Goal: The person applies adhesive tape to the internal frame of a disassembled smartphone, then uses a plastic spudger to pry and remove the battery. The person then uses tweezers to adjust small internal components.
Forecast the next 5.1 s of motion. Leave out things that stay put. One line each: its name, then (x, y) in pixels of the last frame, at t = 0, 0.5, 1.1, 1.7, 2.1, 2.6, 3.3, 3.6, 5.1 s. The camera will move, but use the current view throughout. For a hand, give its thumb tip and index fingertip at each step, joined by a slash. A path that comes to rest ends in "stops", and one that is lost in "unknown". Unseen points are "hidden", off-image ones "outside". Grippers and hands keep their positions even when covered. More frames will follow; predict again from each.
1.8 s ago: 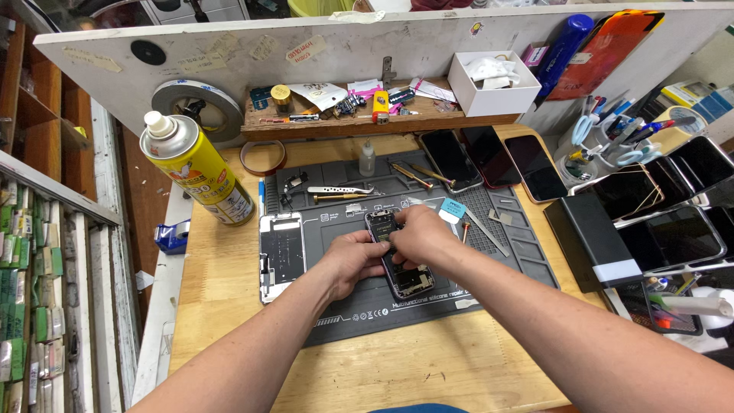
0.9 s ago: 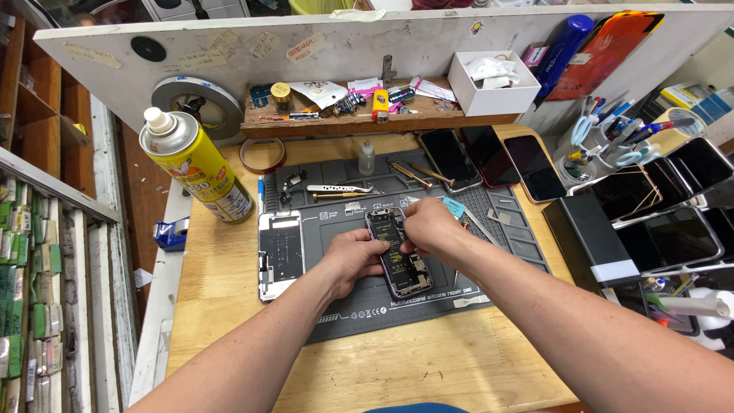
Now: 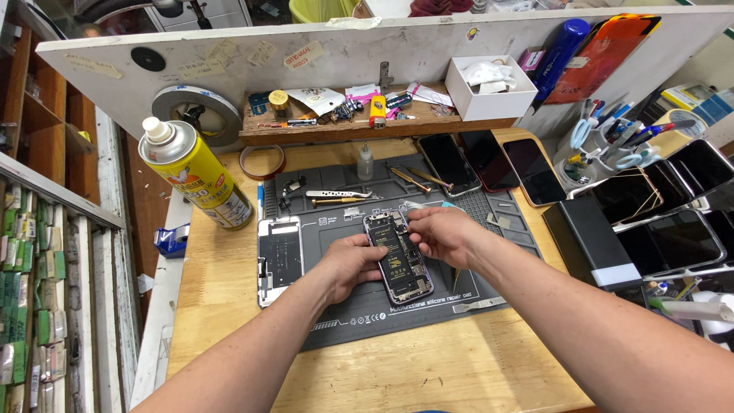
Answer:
opened smartphone with exposed battery: (398, 258) (399, 255) (401, 255) (395, 270) (389, 269) (386, 272) (386, 272) (386, 272) (389, 255)
roll of amber adhesive tape: (262, 161) (262, 161) (262, 161) (262, 161) (262, 161) (262, 161) (261, 154) (267, 149) (343, 198)
small black phone component: hidden hidden hidden (423, 200) (422, 199) (386, 203) stops
left hand: (386, 247)/(390, 245) (385, 244)/(391, 243) (388, 244)/(393, 243) (388, 253)/(384, 246) (385, 251)/(383, 234) (337, 216)/(338, 216) (277, 158)/(272, 162) (281, 161)/(276, 163) (351, 212)/(340, 224)
right hand: (411, 224)/(406, 216) (415, 219)/(408, 214) (405, 226)/(406, 223) (439, 199)/(434, 205) (436, 198)/(435, 203) (398, 197)/(396, 200) (416, 190)/(413, 196) (414, 218)/(432, 190) (376, 281)/(393, 245)

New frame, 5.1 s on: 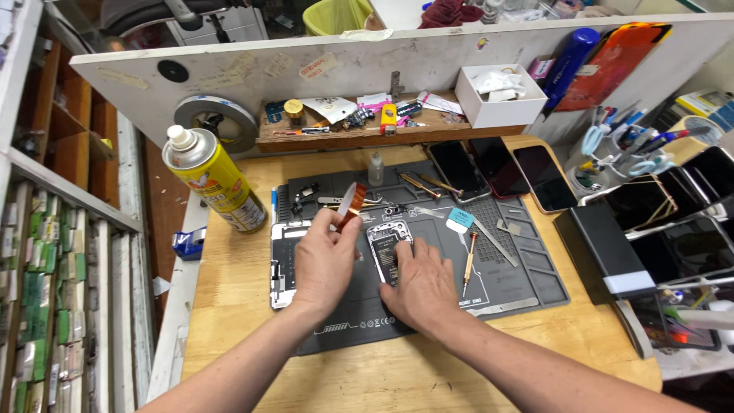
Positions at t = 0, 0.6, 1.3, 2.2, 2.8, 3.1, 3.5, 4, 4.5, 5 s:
opened smartphone with exposed battery: (395, 262) (412, 263) stops
roll of amber adhesive tape: (350, 206) (367, 228) (359, 280) (368, 278) (373, 266) (381, 270) (383, 263) (390, 267) (386, 275) (388, 279)
left hand: (357, 220)/(347, 231) (357, 240)/(361, 260) (351, 261)/(365, 279) (369, 270)/(384, 280) (374, 262)/(382, 278) (375, 265)/(393, 271) (379, 255)/(395, 276) (375, 256)/(389, 275) (375, 270)/(389, 283) (379, 275)/(385, 289)
right hand: (382, 288)/(399, 253) (378, 219)/(368, 217) (374, 256)/(362, 235) (385, 253)/(378, 240) (393, 245)/(383, 235) (395, 250)/(387, 244) (403, 243)/(389, 232) (398, 249)/(389, 264) (398, 252)/(389, 244) (401, 255)/(389, 250)

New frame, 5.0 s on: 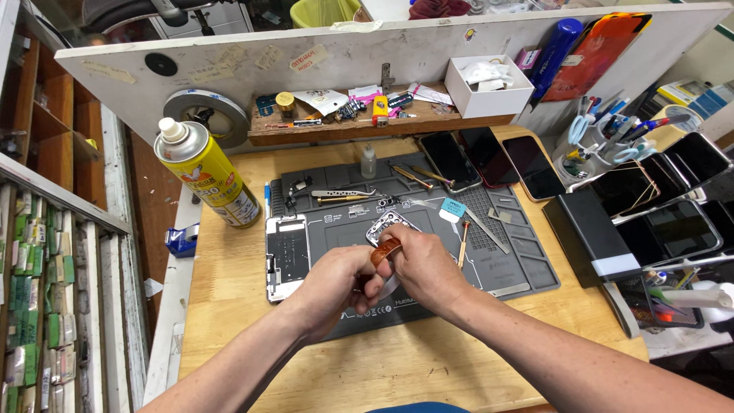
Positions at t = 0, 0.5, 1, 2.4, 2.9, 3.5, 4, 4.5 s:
roll of amber adhesive tape: (383, 266) (382, 271) (374, 259) (361, 255) (367, 246) (364, 248) (356, 279) (356, 272)
left hand: (374, 263)/(380, 276) (376, 263)/(381, 279) (372, 279)/(387, 266) (378, 267)/(388, 261) (378, 257)/(387, 253) (377, 244)/(361, 234) (377, 238)/(372, 249) (375, 240)/(368, 248)
right hand: (395, 244)/(383, 239) (396, 253)/(381, 248) (386, 248)/(382, 222) (383, 249)/(375, 247) (384, 232)/(381, 237) (386, 225)/(386, 230) (392, 221)/(396, 226) (398, 214)/(402, 219)

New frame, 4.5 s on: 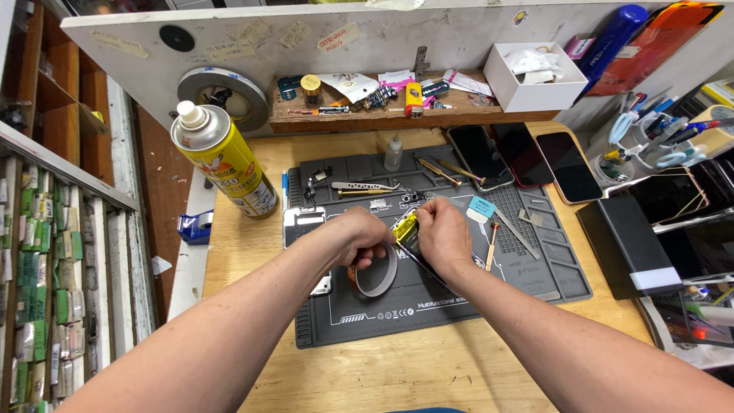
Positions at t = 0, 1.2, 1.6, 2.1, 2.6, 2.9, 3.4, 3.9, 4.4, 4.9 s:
right hand: (421, 212)/(425, 216) (411, 211)/(423, 205) (399, 213)/(416, 213) (395, 226)/(417, 212) (397, 229)/(419, 212) (402, 220)/(421, 209) (536, 224)/(541, 226) (485, 246)/(498, 245) (485, 238)/(500, 248) (486, 237)/(501, 250)

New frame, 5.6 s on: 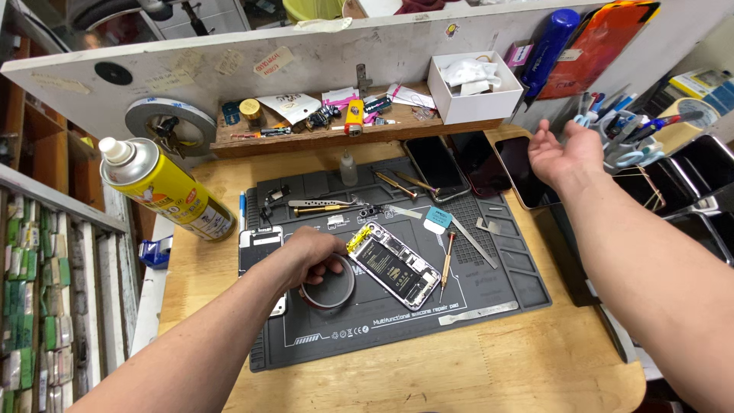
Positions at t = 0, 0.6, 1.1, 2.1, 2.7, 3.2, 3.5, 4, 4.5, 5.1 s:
roll of amber adhesive tape: (327, 285) (328, 283) (324, 287) (322, 286) (324, 286) (326, 281) (325, 283) (327, 280) (326, 282) (296, 289)
scissors with light blue handles: (583, 124) (560, 131) (444, 247) (408, 254) (395, 262) (374, 283) (360, 283) (347, 282) (340, 283) (408, 278)
left hand: (345, 249)/(343, 259) (344, 249)/(341, 259) (346, 249)/(344, 258) (342, 245)/(343, 256) (342, 245)/(342, 255) (344, 242)/(342, 251) (344, 243)/(342, 252) (345, 240)/(345, 251) (345, 242)/(345, 250) (333, 255)/(334, 238)
right hand: (573, 126)/(555, 133) (574, 122)/(566, 130) (464, 240)/(448, 241) (437, 224)/(402, 239) (414, 260)/(412, 242) (404, 287)/(400, 255) (390, 287)/(389, 259) (380, 276)/(375, 251) (384, 272)/(369, 252) (443, 269)/(453, 246)

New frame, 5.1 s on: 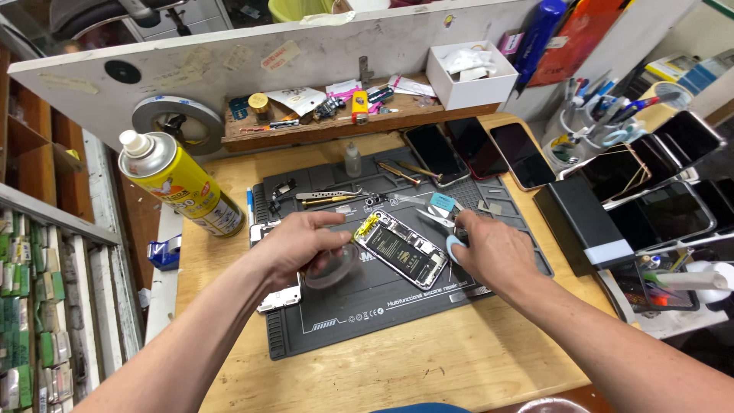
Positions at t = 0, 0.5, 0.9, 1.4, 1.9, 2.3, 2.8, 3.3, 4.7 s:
opened smartphone with exposed battery: (401, 250) (401, 250) (401, 250) (390, 244) (394, 236) (398, 236) (399, 234) (392, 226) (386, 225)
roll of amber adhesive tape: (328, 264) (336, 268) (332, 286) stops
scissors with light blue handles: (448, 229) (473, 236) (469, 254) stops
left hand: (350, 238)/(347, 224) (339, 230)/(339, 225) (356, 251)/(336, 255) (338, 217)/(339, 217) (341, 189)/(369, 192) (355, 177)/(378, 188) (357, 168)/(379, 178) (351, 161)/(373, 172) (376, 199)/(380, 188)
right hand: (455, 244)/(462, 223) (478, 248)/(490, 232) (397, 258)/(406, 203) (390, 267)/(406, 204) (393, 171)/(395, 171) (389, 173)/(387, 173) (395, 166)/(390, 171) (401, 167)/(391, 177) (396, 190)/(395, 164)

